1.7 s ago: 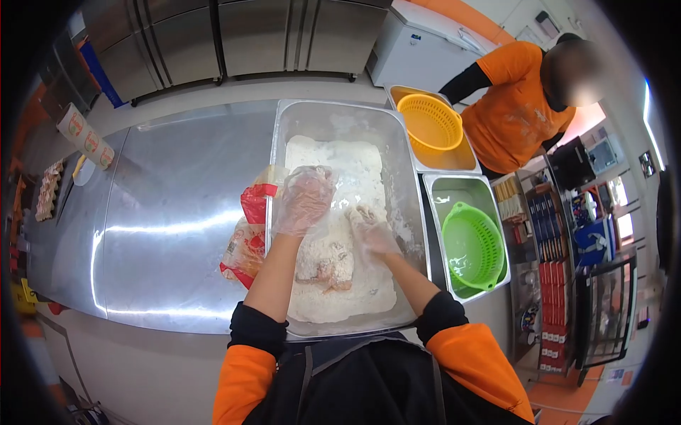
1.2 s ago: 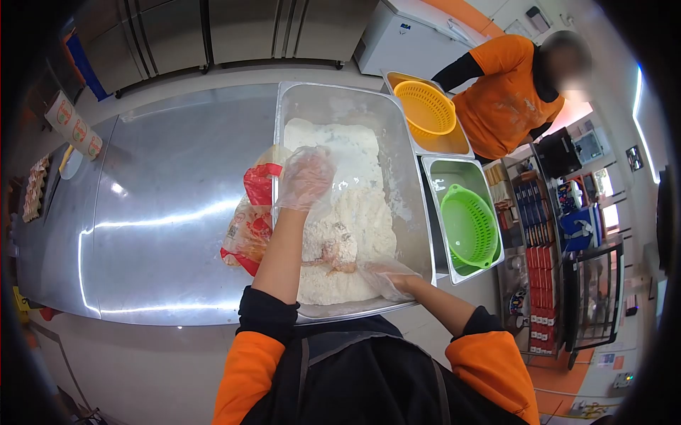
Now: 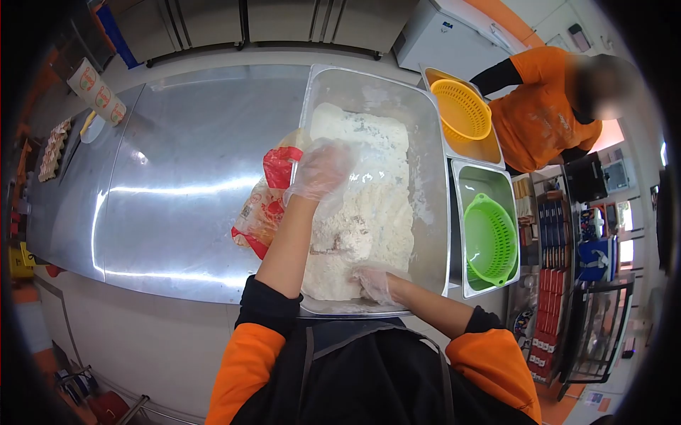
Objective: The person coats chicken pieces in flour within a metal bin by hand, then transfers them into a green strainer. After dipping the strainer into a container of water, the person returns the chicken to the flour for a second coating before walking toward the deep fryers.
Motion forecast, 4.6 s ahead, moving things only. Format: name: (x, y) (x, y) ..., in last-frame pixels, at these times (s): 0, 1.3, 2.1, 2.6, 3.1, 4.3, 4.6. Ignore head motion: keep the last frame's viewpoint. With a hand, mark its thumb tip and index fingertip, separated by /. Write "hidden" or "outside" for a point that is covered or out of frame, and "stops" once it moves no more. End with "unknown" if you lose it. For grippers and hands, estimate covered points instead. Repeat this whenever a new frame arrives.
left hand: (351, 159)/(345, 154) (354, 165)/(343, 163) (345, 167)/(339, 167) (346, 167)/(339, 166) (350, 166)/(341, 166) (336, 235)/(328, 234) (325, 260)/(324, 258)
right hand: (355, 275)/(350, 277) (351, 254)/(356, 218) (373, 224)/(372, 224) (354, 237)/(347, 236) (328, 233)/(325, 229) (386, 235)/(387, 226) (400, 252)/(395, 241)

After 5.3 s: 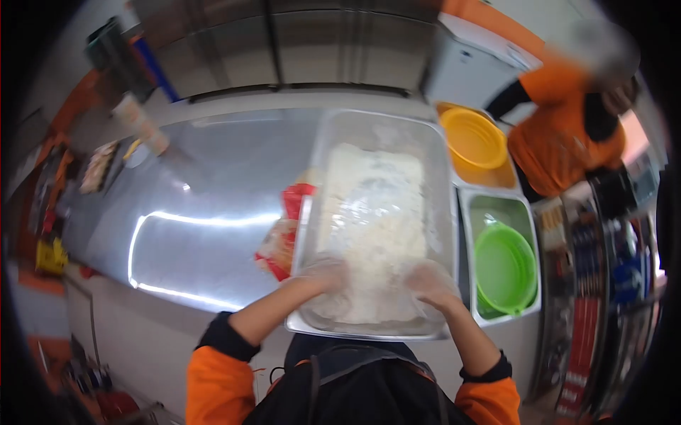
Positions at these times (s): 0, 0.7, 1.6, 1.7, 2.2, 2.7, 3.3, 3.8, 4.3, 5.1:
flour-coated chicken pieces: hidden hidden (367, 264) (366, 262) (372, 278) hidden hidden (384, 235) (382, 234) (373, 238)
left hand: (338, 279)/(335, 280) (354, 263)/(351, 261) (339, 287)/(332, 286) (348, 296)/(342, 293) (359, 281)/(353, 265) (347, 250)/(349, 226) (381, 262)/(362, 228) (364, 262)/(366, 229) (352, 234)/(351, 229) (344, 220)/(343, 208)
right hand: (409, 286)/(407, 277) (407, 270)/(409, 268) (399, 296)/(405, 281) (380, 304)/(384, 295) (394, 277)/(392, 280) (375, 262)/(369, 261) (384, 235)/(393, 235) (370, 283)/(371, 278) (355, 287)/(357, 280) (369, 303)/(368, 301)

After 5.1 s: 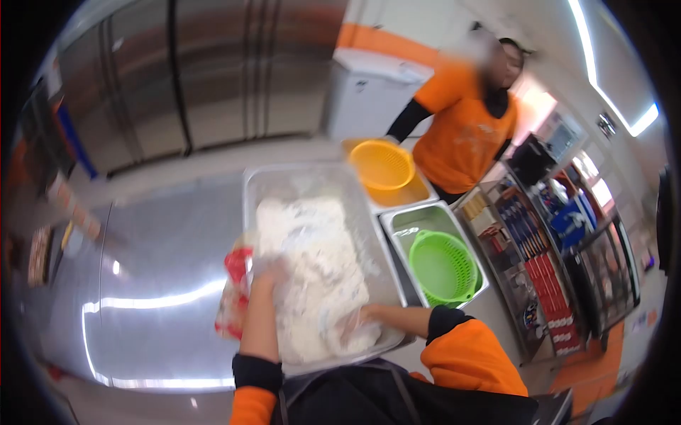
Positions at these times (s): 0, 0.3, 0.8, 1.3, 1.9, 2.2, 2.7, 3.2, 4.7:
flour-coated chicken pieces: (317, 278) (312, 287) (318, 280) (319, 308) (325, 320) (323, 307) (331, 317) (330, 314) (332, 321)
left hand: (286, 270)/(282, 260) (284, 269)/(283, 263) (288, 277)/(280, 280) (298, 282)/(293, 286) (317, 312)/(312, 315) (311, 287)/(316, 290) (298, 291)/(294, 287) (301, 296)/(295, 293) (307, 301)/(305, 296)
right hand: (335, 334)/(333, 333) (314, 292)/(308, 300) (334, 242)/(335, 242) (315, 270)/(309, 269) (328, 294)/(331, 296) (327, 279)/(316, 287) (334, 261)/(333, 260) (332, 298)/(326, 301) (336, 290)/(328, 294)

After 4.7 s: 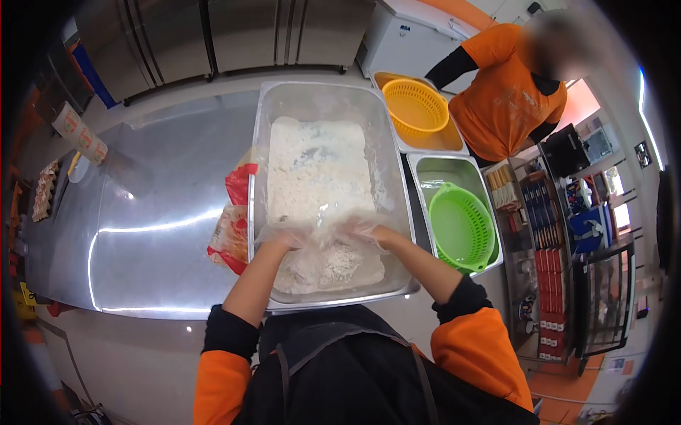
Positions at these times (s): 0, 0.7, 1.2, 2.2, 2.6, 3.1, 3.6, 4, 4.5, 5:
flour-coated chicken pieces: (333, 260) (337, 233) (344, 255) (330, 257) hidden hidden hidden hidden hidden hidden
left hand: (310, 234)/(309, 228) (331, 214)/(334, 218) (300, 202)/(296, 202) (337, 241)/(335, 240) (316, 243)/(316, 239) (305, 242)/(304, 235) (303, 242)/(301, 241) (300, 234)/(299, 235) (294, 225)/(294, 224) (281, 187)/(281, 186)
right hand: (344, 227)/(334, 230) (341, 213)/(331, 221) (339, 187)/(340, 183) (346, 256)/(342, 247) (329, 255)/(322, 247) (328, 214)/(321, 203) (314, 236)/(319, 236) (318, 230)/(323, 226) (323, 207)/(318, 194) (296, 207)/(290, 207)

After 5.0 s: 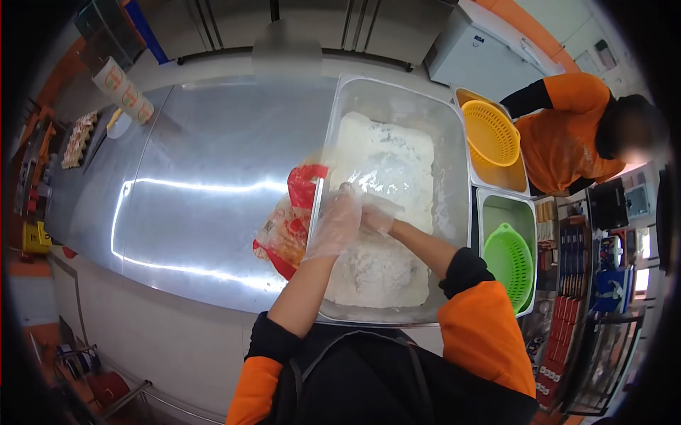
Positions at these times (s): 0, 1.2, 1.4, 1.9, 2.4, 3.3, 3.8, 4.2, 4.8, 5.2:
flour-coated chicken pieces: hidden (396, 256) (391, 264) (386, 247) (377, 271) (395, 253) (379, 267) (382, 254) (385, 271) (376, 256)
left hand: (351, 201)/(350, 198) (387, 237)/(384, 237) (388, 252)/(371, 249) (389, 255)/(384, 257) (353, 236)/(352, 231) (394, 238)/(384, 240) (387, 256)/(381, 257) (370, 227)/(370, 234) (379, 227)/(359, 232) (381, 244)/(384, 241)
right hand: (354, 215)/(347, 213) (410, 261)/(408, 246) (421, 271)/(412, 252) (393, 262)/(388, 255) (380, 229)/(372, 230) (417, 238)/(411, 232) (376, 254)/(363, 255) (416, 226)/(409, 221) (415, 251)/(404, 245) (375, 245)/(373, 236)

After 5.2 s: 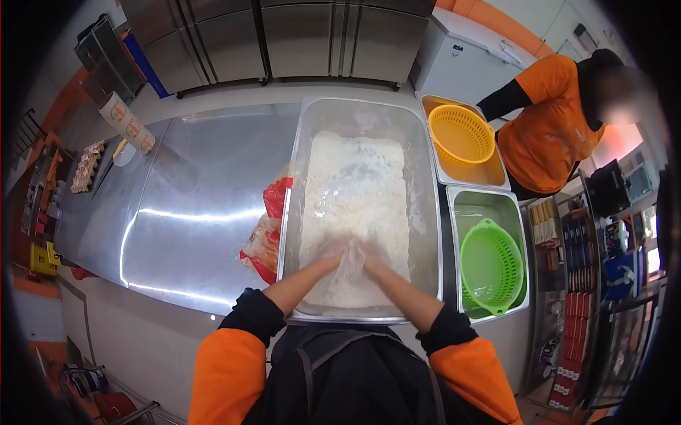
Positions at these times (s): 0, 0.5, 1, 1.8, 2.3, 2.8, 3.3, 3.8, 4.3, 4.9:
flour-coated chicken pieces: (351, 260) (353, 276) (345, 279) (357, 268) (363, 252) (354, 259) (354, 271) (361, 259) (347, 275) (356, 255)
left hand: (351, 246)/(356, 245) (325, 214)/(322, 215) (358, 242)/(345, 247) (343, 248)/(327, 248) (358, 243)/(356, 237) (321, 216)/(319, 211) (353, 235)/(352, 248) (354, 234)/(361, 241) (337, 228)/(330, 226) (356, 230)/(366, 245)
right hand: (350, 250)/(351, 243) (355, 220)/(354, 216) (378, 274)/(371, 260) (385, 248)/(387, 247) (362, 235)/(358, 240) (354, 221)/(353, 219) (370, 264)/(367, 252) (377, 251)/(376, 248) (348, 246)/(340, 251) (365, 230)/(358, 240)

